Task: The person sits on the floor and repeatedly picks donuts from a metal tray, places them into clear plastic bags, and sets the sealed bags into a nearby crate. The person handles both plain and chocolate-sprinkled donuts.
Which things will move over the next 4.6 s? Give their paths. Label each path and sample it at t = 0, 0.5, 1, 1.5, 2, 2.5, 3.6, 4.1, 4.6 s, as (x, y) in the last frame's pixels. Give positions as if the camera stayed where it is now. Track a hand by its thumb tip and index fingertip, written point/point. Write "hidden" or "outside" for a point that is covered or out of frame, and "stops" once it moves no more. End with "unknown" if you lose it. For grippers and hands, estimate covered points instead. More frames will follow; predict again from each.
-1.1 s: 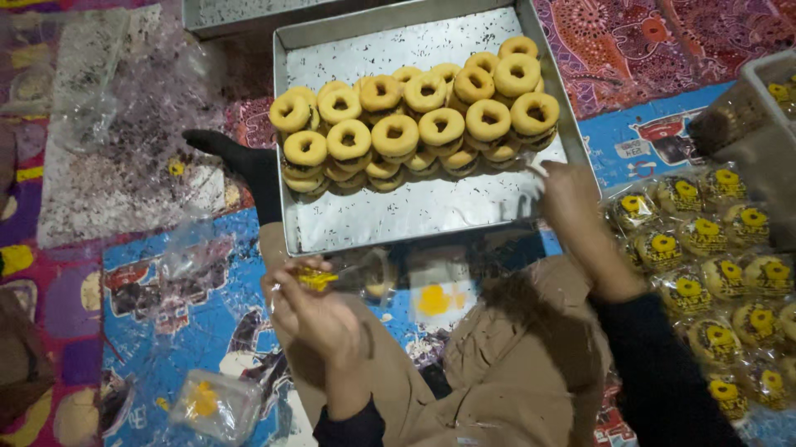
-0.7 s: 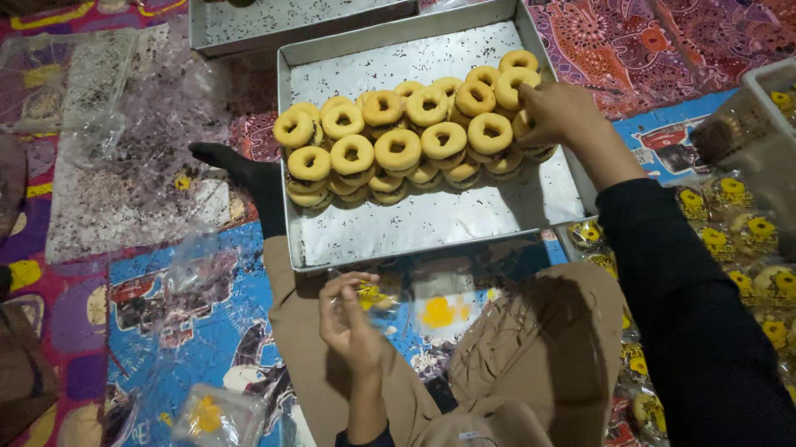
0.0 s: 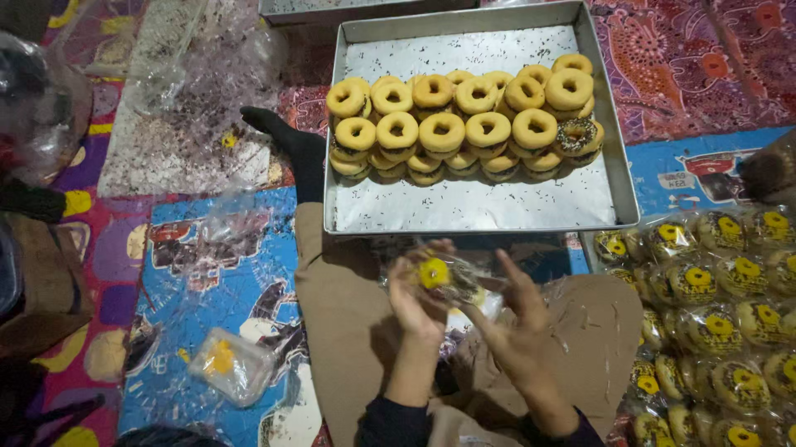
chocolate-sprinkled donut: (453, 278) (444, 267) (450, 291) (454, 296) (410, 343) (393, 333) (331, 338) (604, 356) outside
clear plastic bag with yellow logo: (442, 276) (442, 268) (452, 289) (452, 298) (411, 348) (394, 338) (331, 341) (604, 356) outside
bagged donut: (400, 270) (400, 270) (400, 270) (400, 270) (400, 270) (400, 270) (400, 270) (418, 287) (415, 289)
left hand: (404, 259)/(427, 253) (407, 265)/(369, 250) (449, 319)/(452, 309) (445, 312)/(436, 303) (387, 299)/(387, 296) (262, 332)/(246, 311) (315, 354)/(309, 351) (424, 307)/(406, 290) (427, 304)/(427, 275)
right hand: (463, 303)/(501, 250) (439, 293)/(447, 251) (501, 301)/(485, 281) (449, 335)/(444, 322) (447, 320)/(432, 276) (415, 287)/(413, 292) (374, 332)/(375, 323) (624, 366)/(645, 358) outside

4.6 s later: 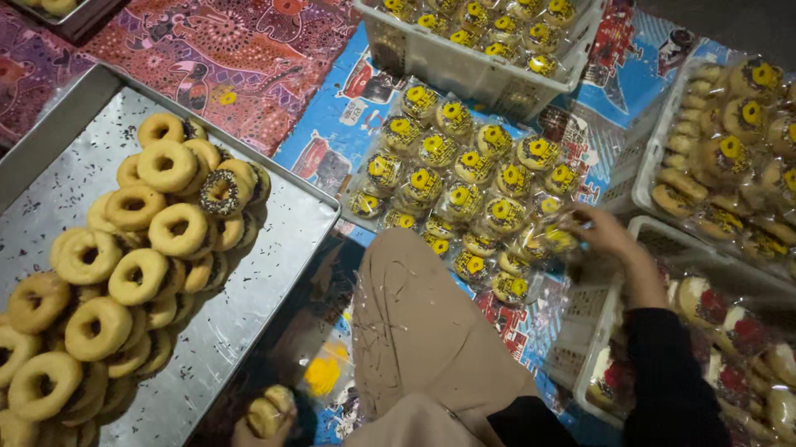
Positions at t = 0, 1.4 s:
chocolate-sprinkled donut: (551, 237) (533, 237)
clear plastic bag with yellow logo: (551, 237) (533, 237)
bagged donut: (270, 410) (581, 164)
left hand: (293, 403)/(266, 384) (295, 403)/(324, 382)
right hand: (559, 226)/(559, 207) (555, 181)/(578, 151)

